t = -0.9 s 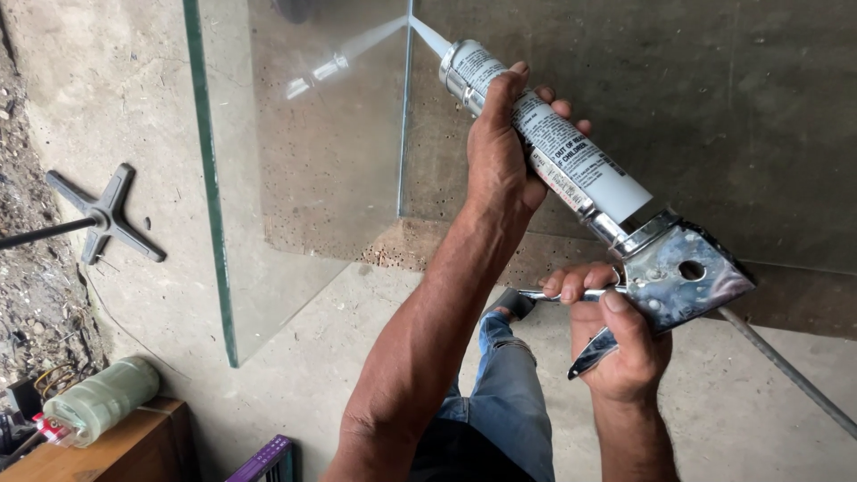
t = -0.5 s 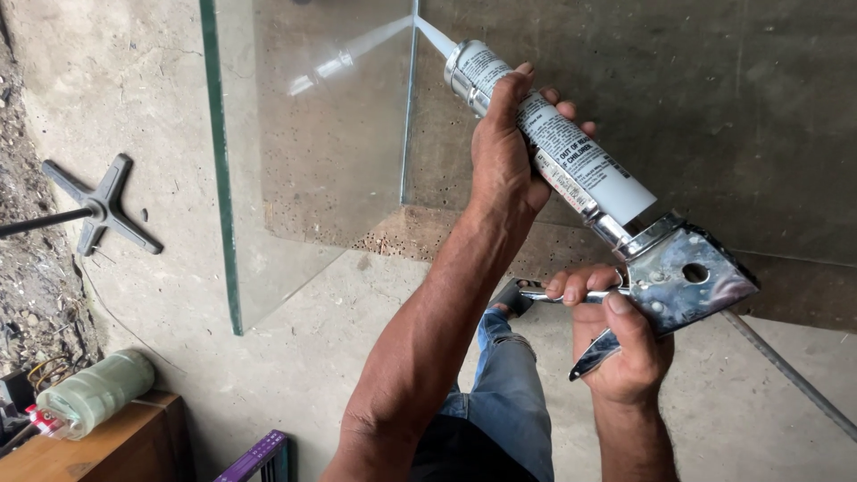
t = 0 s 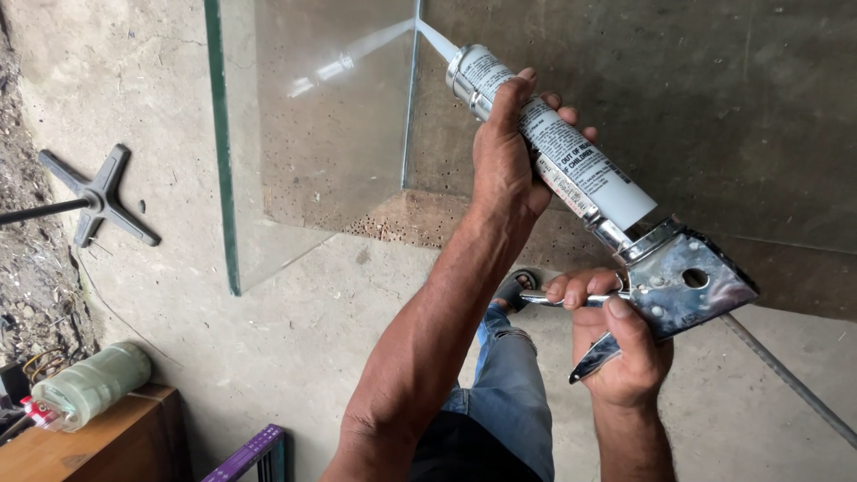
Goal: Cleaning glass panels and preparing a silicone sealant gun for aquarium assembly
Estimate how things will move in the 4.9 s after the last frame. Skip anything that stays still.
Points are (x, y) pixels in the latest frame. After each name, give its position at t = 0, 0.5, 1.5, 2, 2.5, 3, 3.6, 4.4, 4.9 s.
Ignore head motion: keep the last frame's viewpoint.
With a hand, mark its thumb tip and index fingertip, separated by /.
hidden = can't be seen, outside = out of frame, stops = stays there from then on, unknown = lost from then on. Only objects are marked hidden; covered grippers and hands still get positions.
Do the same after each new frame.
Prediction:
metal caulking gun with silicone cartridge: (601, 187) (598, 210) (590, 257) (584, 279) (581, 302) (578, 322) (575, 344) outside hidden
left hand: (527, 77)/(530, 78) (523, 103)/(526, 102) (515, 155)/(518, 147) (512, 184)/(513, 175) (509, 206)/(511, 200) (508, 224)/(508, 223) (499, 255)/(497, 256) (233, 224)/(277, 207) outside
right hand: (616, 307)/(590, 294) (612, 326)/(587, 313) (606, 369)/(583, 353) (605, 389)/(581, 374) (602, 407)/(578, 393) (600, 425)/(578, 411) (608, 444)/(582, 431) outside unknown

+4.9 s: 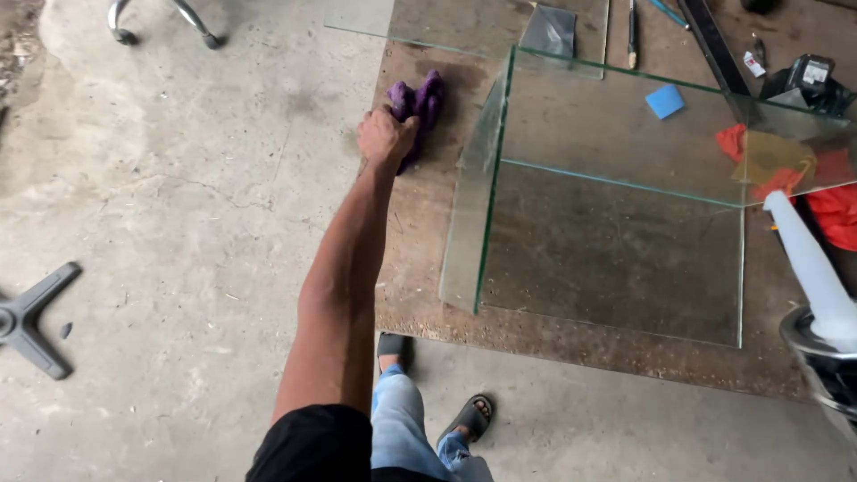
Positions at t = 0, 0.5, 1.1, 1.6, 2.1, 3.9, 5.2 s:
purple cloth: (416, 112) (286, 156) outside outside outside hidden hidden
left hand: (418, 111)/(391, 114) (258, 140)/(253, 117) outside/(141, 476) outside (204, 479)/outside outside (318, 63)/(311, 59)

